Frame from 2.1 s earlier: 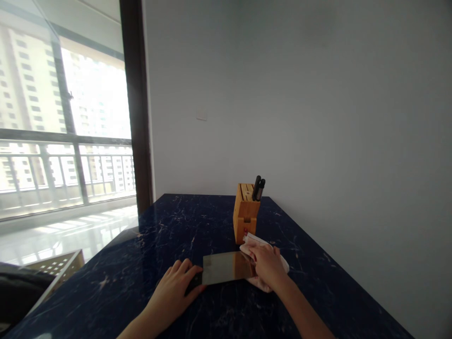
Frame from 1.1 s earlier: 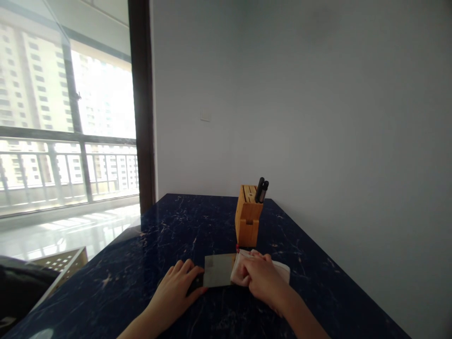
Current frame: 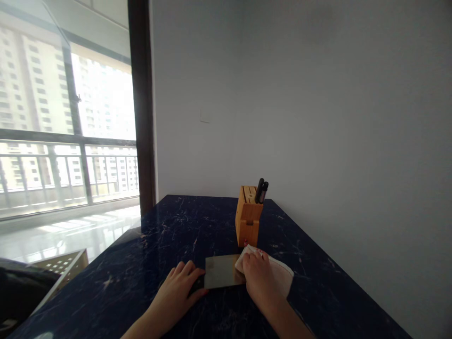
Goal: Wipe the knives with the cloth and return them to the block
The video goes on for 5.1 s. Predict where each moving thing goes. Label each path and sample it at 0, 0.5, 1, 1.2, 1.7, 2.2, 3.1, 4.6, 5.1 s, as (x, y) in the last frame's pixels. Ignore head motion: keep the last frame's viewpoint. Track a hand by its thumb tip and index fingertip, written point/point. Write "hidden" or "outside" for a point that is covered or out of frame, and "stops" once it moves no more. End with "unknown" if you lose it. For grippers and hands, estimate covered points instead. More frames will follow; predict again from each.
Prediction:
steel cleaver with black handle: (219, 271) (211, 276) (209, 278) (209, 277) (208, 278) (209, 273) (210, 272) (211, 276) (214, 278)
pale pink patterned cloth: (268, 270) (243, 270) (243, 266) (243, 266) (245, 273) (244, 273) (246, 276) (249, 278) (253, 271)
left hand: (206, 288)/(207, 274) (204, 290)/(204, 278) (204, 289)/(201, 279) (204, 288)/(199, 279) (203, 291)/(199, 281) (202, 287)/(198, 278) (198, 286)/(200, 279) (201, 291)/(202, 282) (204, 290)/(205, 283)
right hand: (249, 267)/(243, 264) (223, 277)/(211, 277) (213, 264)/(206, 267) (213, 263)/(205, 262) (213, 278)/(205, 276) (212, 282)/(204, 279) (211, 282)/(205, 277) (215, 282)/(207, 281) (222, 265)/(213, 261)

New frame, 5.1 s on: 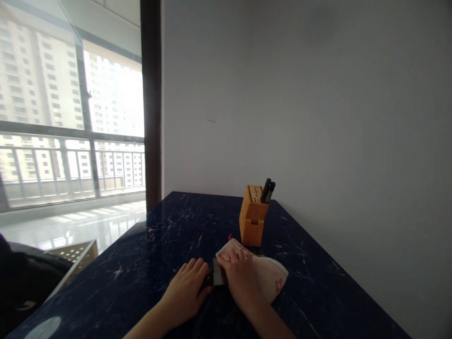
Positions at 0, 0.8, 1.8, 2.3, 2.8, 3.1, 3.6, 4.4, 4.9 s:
steel cleaver with black handle: (219, 273) (219, 275) (217, 272) (218, 270) (226, 270) (221, 273) (226, 269) (206, 236) (211, 236)
pale pink patterned cloth: (257, 269) (259, 274) (256, 276) (259, 276) (275, 270) (263, 271) (281, 278) (272, 281) (270, 274)
left hand: (209, 285)/(210, 278) (209, 285)/(209, 278) (209, 286)/(209, 278) (209, 286)/(208, 278) (209, 285)/(208, 279) (212, 287)/(209, 279) (211, 283)/(211, 277) (188, 241)/(190, 255) (201, 252)/(207, 254)
right hand: (227, 262)/(218, 257) (228, 274)/(218, 268) (224, 287)/(214, 279) (230, 284)/(224, 290) (249, 263)/(240, 261) (235, 265)/(223, 264) (264, 267)/(257, 258) (258, 257)/(249, 245) (217, 280)/(215, 282)

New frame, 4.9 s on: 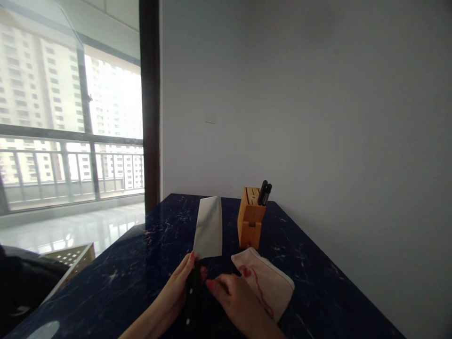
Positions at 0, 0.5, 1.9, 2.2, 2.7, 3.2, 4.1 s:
steel cleaver with black handle: (208, 239) (190, 247) (196, 258) (194, 257) (192, 259) (194, 262) hidden
pale pink patterned cloth: (266, 280) (266, 280) (263, 275) (254, 270) (252, 268) (256, 270) (254, 273)
right hand: (212, 284)/(210, 286) (212, 296)/(216, 296) (246, 263)/(238, 262) (234, 268)/(224, 267) (236, 274)/(222, 263) (238, 272)/(229, 264) (235, 275)/(227, 263)

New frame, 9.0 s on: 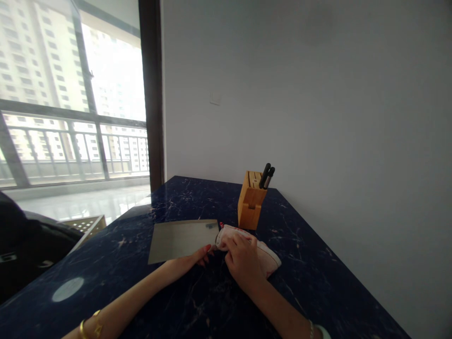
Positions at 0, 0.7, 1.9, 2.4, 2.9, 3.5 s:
steel cleaver with black handle: (196, 238) (193, 233) (195, 235) (190, 230) (188, 228) (195, 235)
pale pink patterned cloth: (251, 250) (254, 246) (256, 244) (261, 246) (266, 248) (255, 245)
left hand: (209, 244)/(213, 256) (204, 240)/(202, 258) (206, 242)/(204, 262) (201, 237)/(201, 236) (196, 235)/(197, 234) (205, 242)/(203, 261)
right hand: (232, 251)/(224, 246) (230, 248)/(227, 243) (236, 243)/(231, 239) (240, 240)/(234, 237) (247, 237)/(244, 233) (236, 242)/(230, 241)

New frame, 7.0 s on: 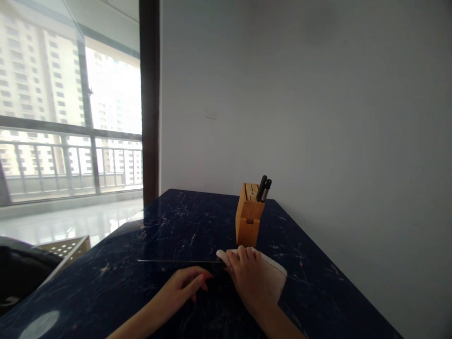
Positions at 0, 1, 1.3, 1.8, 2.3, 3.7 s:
steel cleaver with black handle: (191, 262) (184, 261) (185, 277) (187, 271) (190, 273) (189, 269)
pale pink patterned cloth: (259, 272) (256, 258) (255, 261) (254, 260) (248, 264) (261, 269)
left hand: (207, 275)/(214, 277) (184, 253)/(179, 258) (190, 257)/(184, 263) (194, 261)/(186, 266) stops
right hand: (231, 263)/(227, 254) (248, 259)/(237, 239) (246, 261)/(237, 242) (238, 265)/(232, 245) (221, 269)/(221, 258) (242, 251)/(242, 247)

